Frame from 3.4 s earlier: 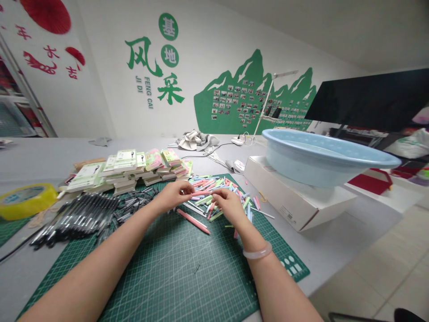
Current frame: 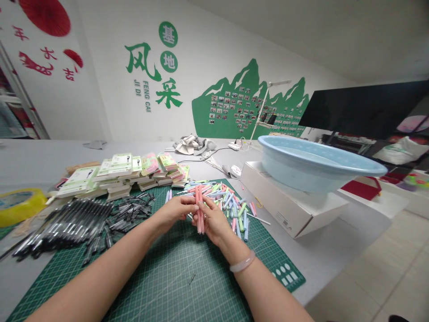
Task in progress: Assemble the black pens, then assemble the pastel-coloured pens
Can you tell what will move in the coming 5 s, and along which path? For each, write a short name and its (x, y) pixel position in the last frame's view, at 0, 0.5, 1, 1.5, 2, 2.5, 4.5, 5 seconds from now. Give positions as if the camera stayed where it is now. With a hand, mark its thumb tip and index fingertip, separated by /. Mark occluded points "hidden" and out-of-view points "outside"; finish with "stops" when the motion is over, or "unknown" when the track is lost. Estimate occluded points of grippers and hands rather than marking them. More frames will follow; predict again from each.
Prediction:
pink pen: (202, 210) (199, 203) (211, 208) (214, 205) (216, 201) (218, 201) (204, 235) (203, 231)
pink pen: (198, 209) (196, 203) (206, 211) (209, 206) (210, 201) (212, 201) (198, 234) (201, 235)
left hand: (201, 207)/(203, 206) (196, 193)/(196, 191) (202, 226)/(211, 204) (203, 224)/(211, 211) (201, 223)/(211, 209) (205, 226)/(215, 213) (184, 230)/(182, 231) (189, 229)/(185, 226)
right hand: (200, 202)/(196, 196) (196, 206)/(195, 195) (208, 198)/(209, 200) (212, 196)/(212, 198) (215, 193)/(216, 193) (215, 193)/(218, 193) (221, 195)/(220, 192) (214, 214)/(210, 213)

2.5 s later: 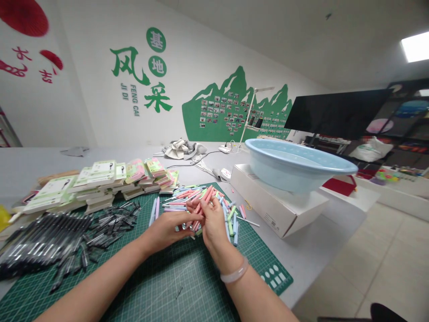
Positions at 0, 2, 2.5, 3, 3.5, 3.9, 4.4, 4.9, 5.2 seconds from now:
pink pen: (204, 207) (191, 244) (190, 240) (188, 239) (183, 238) stops
pink pen: (198, 207) (185, 243) (188, 244) (189, 244) (184, 243) stops
pastel green pen barrel: hidden hidden hidden hidden hidden (204, 198) (209, 203) (211, 195) (221, 195)
left hand: (192, 233)/(203, 219) (171, 240)/(169, 240) (176, 238)/(172, 236) (175, 252)/(173, 242) (173, 219)/(175, 220) (176, 222)/(177, 225) (174, 213)/(177, 215) (173, 198)/(174, 196) (192, 205)/(192, 214)
right hand: (202, 199)/(205, 198) (209, 200)/(208, 197) (202, 220)/(198, 219) (204, 211)/(196, 205) (194, 210)/(189, 208) (202, 203)/(202, 197) (206, 200)/(209, 193) (213, 194)/(216, 194) (225, 192)/(226, 192)

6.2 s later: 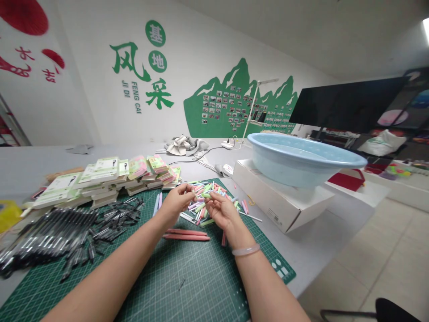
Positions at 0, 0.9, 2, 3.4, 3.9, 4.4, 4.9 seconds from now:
pastel green pen barrel: (208, 197) hidden (210, 199) (206, 194) (213, 212) (212, 208) (211, 203)
small green pen plunger: (194, 189) (190, 186) (190, 187) (196, 189) (193, 185) (212, 201) hidden
left hand: (197, 196)/(195, 195) (194, 192)/(193, 191) (194, 192)/(192, 191) (197, 195)/(198, 192) (197, 191)/(195, 189) (212, 203)/(213, 200) (208, 203)/(209, 199)

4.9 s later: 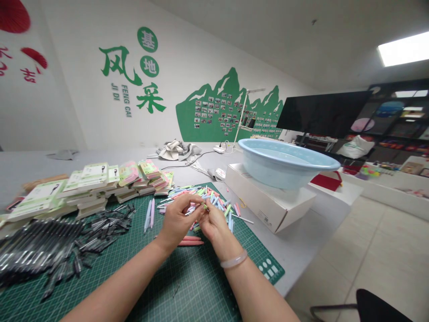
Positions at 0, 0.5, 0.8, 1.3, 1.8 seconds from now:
pastel green pen barrel: (204, 207) (195, 197) (196, 194) (197, 193) (192, 193)
left hand: (201, 207)/(203, 203) (187, 193)/(186, 191) (186, 192)/(186, 191) (187, 194)/(187, 191) (187, 192)/(186, 188)

